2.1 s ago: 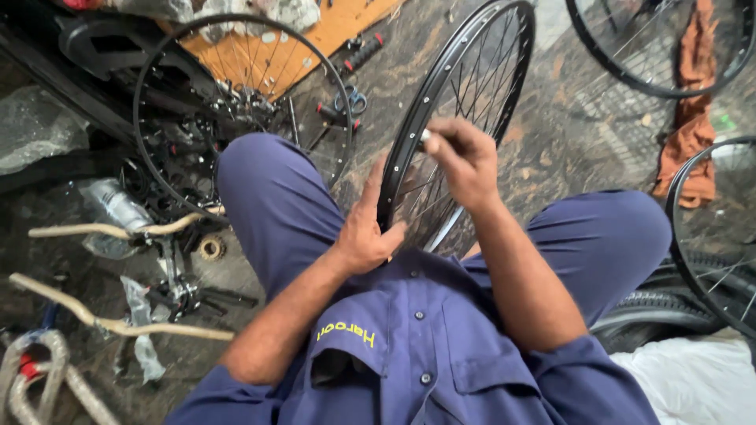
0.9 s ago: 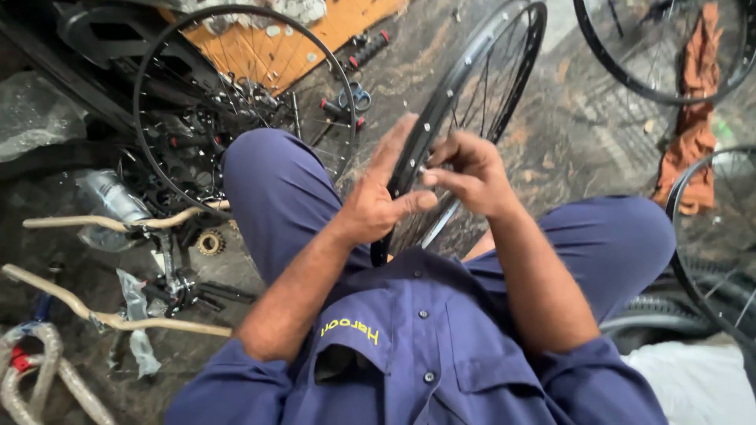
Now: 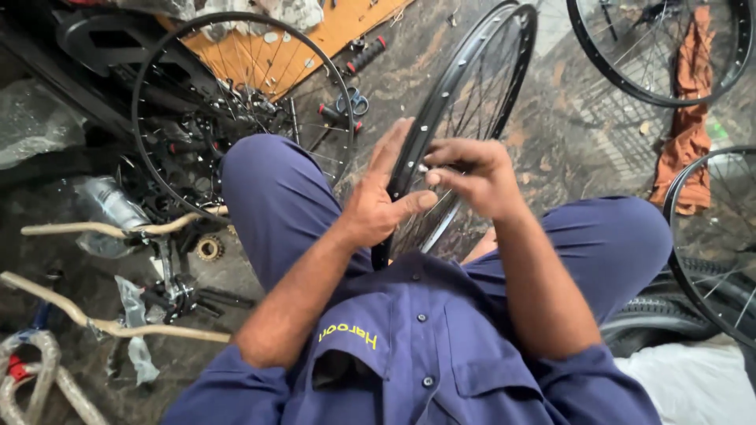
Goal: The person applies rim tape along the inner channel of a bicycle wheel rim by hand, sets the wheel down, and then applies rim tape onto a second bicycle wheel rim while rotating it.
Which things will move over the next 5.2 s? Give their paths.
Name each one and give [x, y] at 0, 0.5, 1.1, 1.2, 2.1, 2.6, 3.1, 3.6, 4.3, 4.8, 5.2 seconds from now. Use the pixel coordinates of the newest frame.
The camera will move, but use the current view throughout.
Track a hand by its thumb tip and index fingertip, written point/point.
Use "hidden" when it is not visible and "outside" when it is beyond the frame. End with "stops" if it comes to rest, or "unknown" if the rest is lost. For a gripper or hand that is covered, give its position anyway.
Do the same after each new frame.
black spoked front bicycle wheel: [458, 128] [461, 130] [456, 129] [456, 125] [485, 53] [610, 5] [728, 37] [621, 69] stops
black spoked rear bicycle wheel: [728, 246] [728, 246] [728, 246] [728, 246] [728, 246] [728, 246] [728, 246] [728, 246] [728, 246] outside [745, 205]
small silver spoke wrench: [424, 170] [429, 166] [420, 171] hidden hidden hidden hidden hidden hidden outside hidden
left hand: [432, 200]/[408, 124] [436, 200]/[411, 125] [430, 188]/[399, 114] [429, 196]/[405, 116] [461, 175]/[430, 74] [495, 52]/outside [270, 154]/[255, 138] [286, 151]/[271, 138] [291, 162]/[275, 152] [311, 148]/[297, 132] [482, 162]/[489, 124]
right hand: [430, 178]/[428, 156] [420, 180]/[419, 155] [414, 170]/[413, 141] [418, 163]/[413, 143] [481, 153]/[486, 143] [640, 65]/[638, 77] [729, 34]/[733, 45] [674, 219]/[683, 222] [684, 222]/[670, 226] outside outside

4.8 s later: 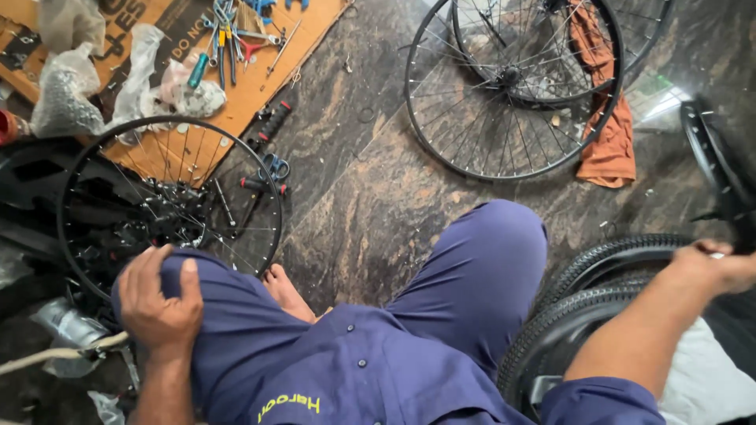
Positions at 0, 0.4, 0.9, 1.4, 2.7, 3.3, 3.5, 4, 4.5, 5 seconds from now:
black spoked front bicycle wheel: [512, 78] [512, 78] [512, 78] [511, 79] [471, 156] stops
black spoked rear bicycle wheel: [726, 183] [654, 190] [459, 148] [281, 162] [310, 144] [323, 165] [369, 171] [343, 206] [346, 185] [353, 180]
orange cloth rag: [604, 104] [604, 104] [604, 104] [604, 104] [590, 130] [642, 269] [650, 313] [651, 372] [614, 352] [614, 352]
small silver spoke wrench: [716, 254] hidden hidden hidden hidden hidden hidden hidden hidden [394, 180]
left hand: [187, 262]/[168, 253] [337, 243]/[326, 212] [367, 224]/[354, 202] [240, 213]/[219, 203] [258, 188]/[237, 182] [290, 204]/[274, 192] [336, 206]/[339, 197] [284, 246]/[294, 235] [323, 244]/[265, 200] [307, 239]/[269, 201]
right hand: outside/[753, 236] outside/[741, 183] [573, 140]/[557, 146] [460, 171]/[479, 165] [564, 190]/[569, 200] [548, 251]/[547, 258] [559, 245]/[558, 250] [599, 244]/[603, 244] [365, 187]/[371, 191] [387, 168]/[396, 175]

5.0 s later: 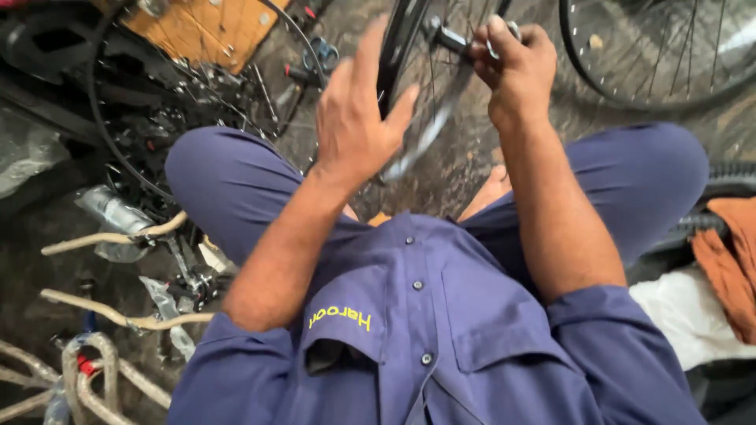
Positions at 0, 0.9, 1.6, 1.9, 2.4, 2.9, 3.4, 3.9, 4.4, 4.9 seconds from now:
black spoked rear bicycle wheel: [435, 47] [402, 97] [379, 84] [360, 100] [367, 104] [376, 106] [377, 110] stops
small silver spoke wrench: [502, 39] [357, 126] [365, 101] [372, 99] [320, 141] [317, 141] [323, 138] [324, 139] [322, 140] [311, 147]
left hand: [409, 94]/[374, 31] [299, 93]/[312, 80] [296, 76]/[321, 54] [303, 74]/[328, 49] [298, 75]/[291, 69] [297, 72]/[292, 66] [299, 74]/[295, 70] stops
right hand: [498, 20]/[505, 32] [359, 150]/[364, 130] [366, 116]/[370, 104] [375, 114]/[377, 103] [325, 156]/[320, 142] [326, 158]/[319, 142] [328, 154]/[326, 138] [334, 154]/[325, 138] [329, 158]/[325, 142] [313, 149]/[311, 139]

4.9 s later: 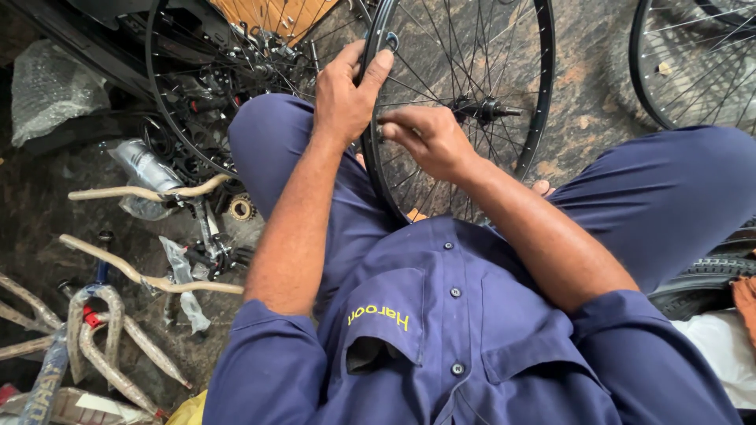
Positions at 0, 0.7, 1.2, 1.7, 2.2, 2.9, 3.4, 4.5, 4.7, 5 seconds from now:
black spoked rear bicycle wheel: [461, 104] [459, 104] [464, 106] [467, 103] [466, 101] [469, 105] [471, 106] [485, 107] stops
small silver spoke wrench: [383, 130] [387, 142] [386, 140] [385, 141] [386, 138] [382, 134] [385, 143] [397, 140] stops
left hand: [388, 54]/[380, 52] [383, 60]/[375, 59] [384, 58]/[378, 60] [385, 57]/[384, 65] [385, 53]/[377, 58] [381, 75]/[360, 89] [384, 76]/[363, 90] [378, 144]/[388, 80] stops
right hand: [385, 132]/[384, 122] [386, 154]/[393, 132] [384, 158]/[378, 129] [393, 154]/[390, 132] [386, 156]/[381, 129] [383, 140]/[384, 125] [384, 154]/[385, 133] [402, 133]/[397, 130] [402, 127]/[396, 126] [401, 151]/[401, 133]

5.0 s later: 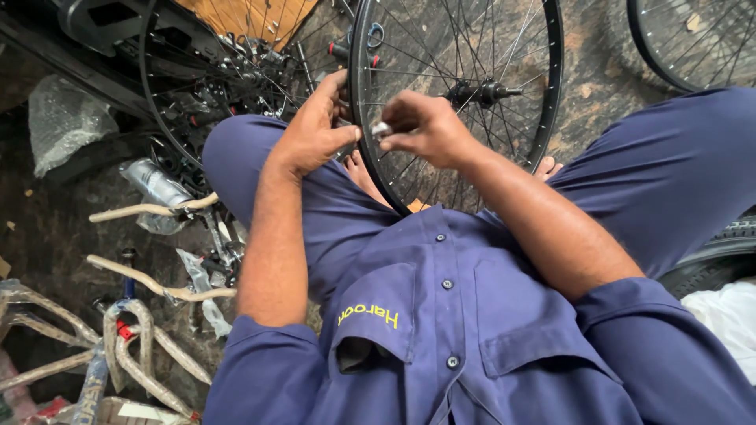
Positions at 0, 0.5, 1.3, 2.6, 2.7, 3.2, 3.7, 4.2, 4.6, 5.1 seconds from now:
black spoked rear bicycle wheel: [461, 87] [459, 89] [461, 91] [455, 96] [456, 98] [447, 92] [445, 96] [443, 91] stops
small silver spoke wrench: [380, 130] [380, 134] [383, 135] [377, 143] [381, 148] [373, 145] [372, 168] [371, 126] [363, 132] [364, 136]
left hand: [358, 135]/[360, 74] [358, 133]/[360, 70] [357, 134]/[362, 72] [372, 86]/[355, 59] [373, 75]/[354, 53] [360, 60]/[343, 47] [345, 46]/[337, 54] [348, 73]/[332, 67] [346, 72]/[329, 72] [345, 71]/[327, 73]
right hand: [385, 142]/[384, 123] [376, 148]/[381, 122] [379, 147]/[375, 123] [376, 160]/[386, 135] [374, 159]/[373, 133] [378, 160]/[364, 133] [374, 175]/[369, 158] [374, 143]/[374, 128] [364, 143]/[368, 119] [367, 150]/[364, 124]

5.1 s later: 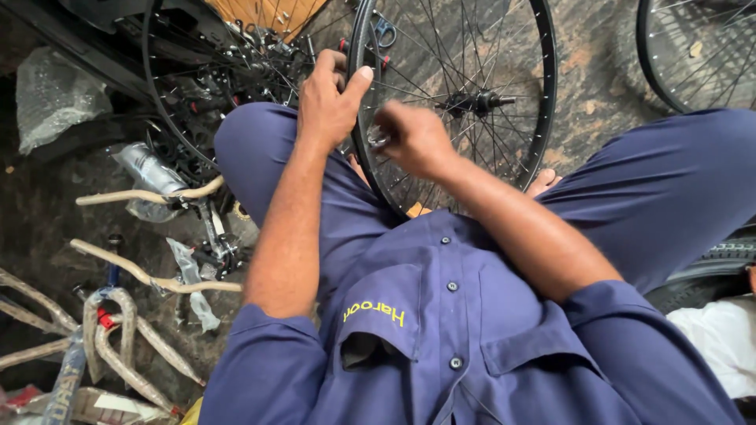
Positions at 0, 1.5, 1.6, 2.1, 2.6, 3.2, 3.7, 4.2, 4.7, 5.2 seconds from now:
small silver spoke wrench: [378, 137] [382, 137] [381, 138] [378, 137] [381, 159] [378, 126] [384, 131] [380, 122] [385, 124] [384, 130]
left hand: [367, 71]/[347, 71] [372, 69]/[354, 70] [373, 71]/[354, 70] [372, 72]/[353, 72] [375, 56]/[357, 31] [374, 83]/[359, 53] stops
right hand: [380, 152]/[380, 126] [382, 163]/[373, 122] [386, 160]/[373, 119] [386, 144]/[382, 133] [390, 180]/[390, 166] [382, 123]/[380, 121] [377, 145]/[374, 119] [386, 146]/[385, 119] [387, 138]/[389, 122] [384, 149]/[378, 122]

